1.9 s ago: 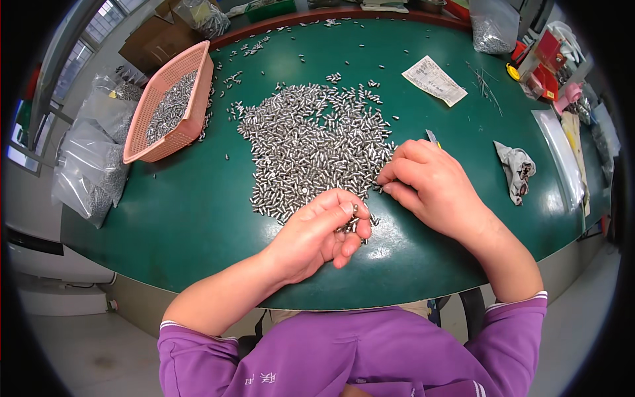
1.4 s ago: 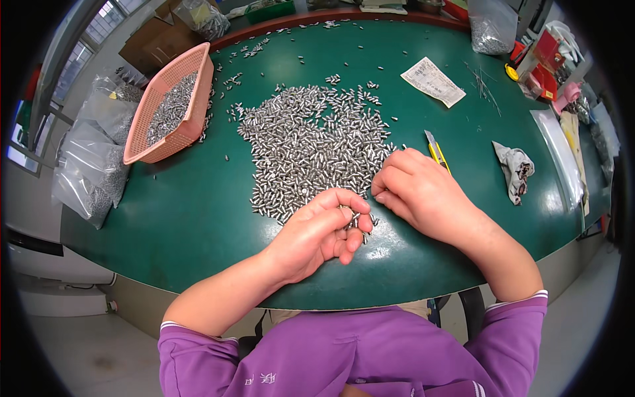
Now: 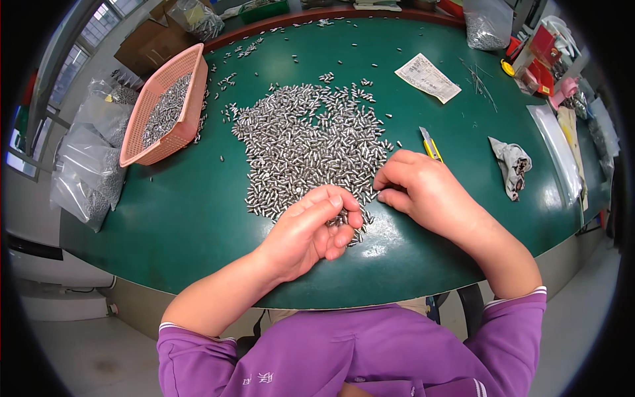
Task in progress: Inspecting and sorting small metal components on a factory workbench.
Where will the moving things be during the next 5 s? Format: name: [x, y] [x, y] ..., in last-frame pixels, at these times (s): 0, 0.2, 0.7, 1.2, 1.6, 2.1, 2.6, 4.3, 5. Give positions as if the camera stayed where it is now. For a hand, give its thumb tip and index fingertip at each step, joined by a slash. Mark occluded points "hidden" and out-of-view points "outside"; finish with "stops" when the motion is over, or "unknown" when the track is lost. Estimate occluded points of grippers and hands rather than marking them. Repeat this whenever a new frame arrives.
handful of small metal components: [336, 220] [338, 223] [338, 226] [342, 224] [336, 226] [338, 230] [340, 227] [340, 230] [338, 234]
small silver metal component: [377, 193] [374, 193] [364, 203] hidden hidden hidden hidden hidden hidden
left hand: [335, 193]/[352, 204] [340, 199]/[353, 205] [354, 213]/[358, 211] [342, 204]/[358, 208] [352, 211]/[357, 208] [352, 208]/[360, 210] [343, 202]/[360, 208] [346, 207]/[359, 211] [350, 209]/[359, 210]
right hand: [387, 195]/[384, 183] [383, 193]/[383, 186] [373, 205]/[372, 196] [390, 197]/[387, 188] [371, 207]/[367, 190] [372, 203]/[362, 185] [386, 196]/[384, 186] [381, 197]/[378, 186] [375, 198]/[374, 188]

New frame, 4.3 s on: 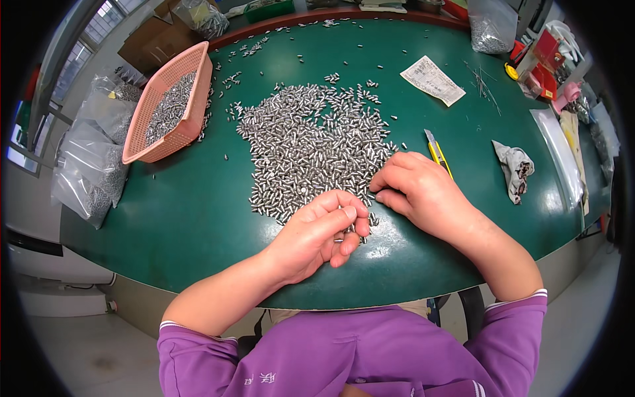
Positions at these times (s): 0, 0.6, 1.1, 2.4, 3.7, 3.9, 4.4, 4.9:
small silver metal component: [373, 194] [369, 197] [356, 210] hidden hidden hidden hidden hidden
right hand: [385, 198]/[383, 187] [380, 199]/[379, 189] [384, 191]/[379, 182] [388, 184]/[385, 175] [381, 205]/[375, 195] [383, 205]/[377, 195] [372, 220]/[371, 207] [383, 208]/[377, 198]

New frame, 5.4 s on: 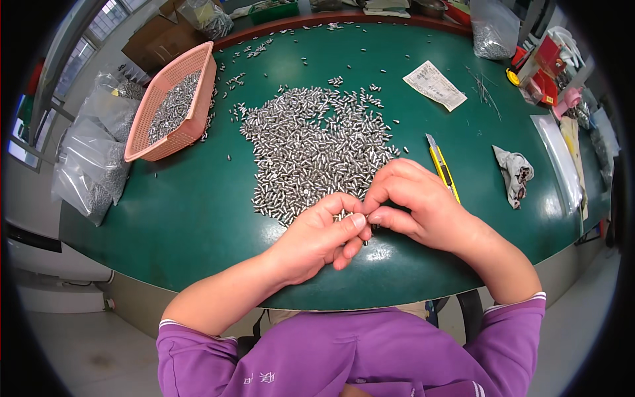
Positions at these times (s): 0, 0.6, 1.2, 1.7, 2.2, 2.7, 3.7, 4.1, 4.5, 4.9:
left hand: [358, 212]/[366, 213] [347, 203]/[364, 212] [351, 205]/[363, 211] [360, 215]/[364, 208] [348, 202]/[360, 205] [359, 216]/[365, 209] [359, 215]/[363, 206] [347, 201]/[363, 208] [350, 202]/[357, 210] [358, 212]/[363, 205]
right hand: [374, 218]/[372, 208] [384, 202]/[381, 193] [385, 199]/[385, 190] [371, 217]/[369, 208] [383, 205]/[380, 196] [371, 215]/[367, 208] [370, 216]/[368, 205] [386, 192]/[384, 183] [382, 197]/[384, 190] [369, 218]/[367, 208]

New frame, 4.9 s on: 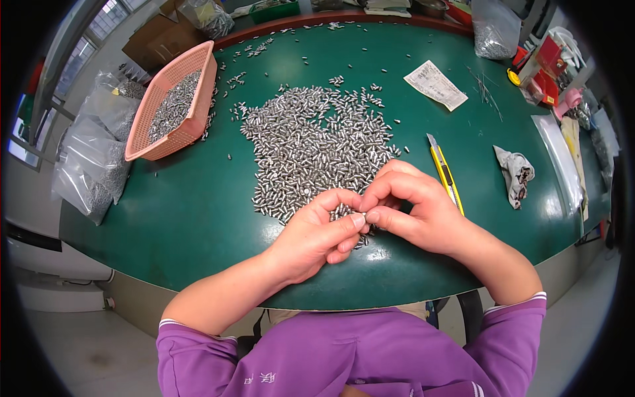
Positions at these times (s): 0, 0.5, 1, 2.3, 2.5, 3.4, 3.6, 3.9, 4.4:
small silver metal component: hidden hidden hidden hidden hidden hidden hidden [366, 199] [355, 210]
left hand: [358, 213]/[363, 205] [346, 198]/[361, 207] [358, 212]/[362, 209] [352, 204]/[362, 211] [347, 201]/[362, 211] [348, 201]/[362, 213] [346, 196]/[363, 212] [353, 206]/[360, 213] [351, 205]/[362, 212]
right hand: [369, 218]/[368, 208] [390, 190]/[392, 180] [371, 215]/[369, 204] [380, 196]/[376, 187] [381, 197]/[379, 187] [381, 196]/[375, 183] [380, 197]/[375, 186] [377, 199]/[376, 192] [384, 223]/[376, 205]

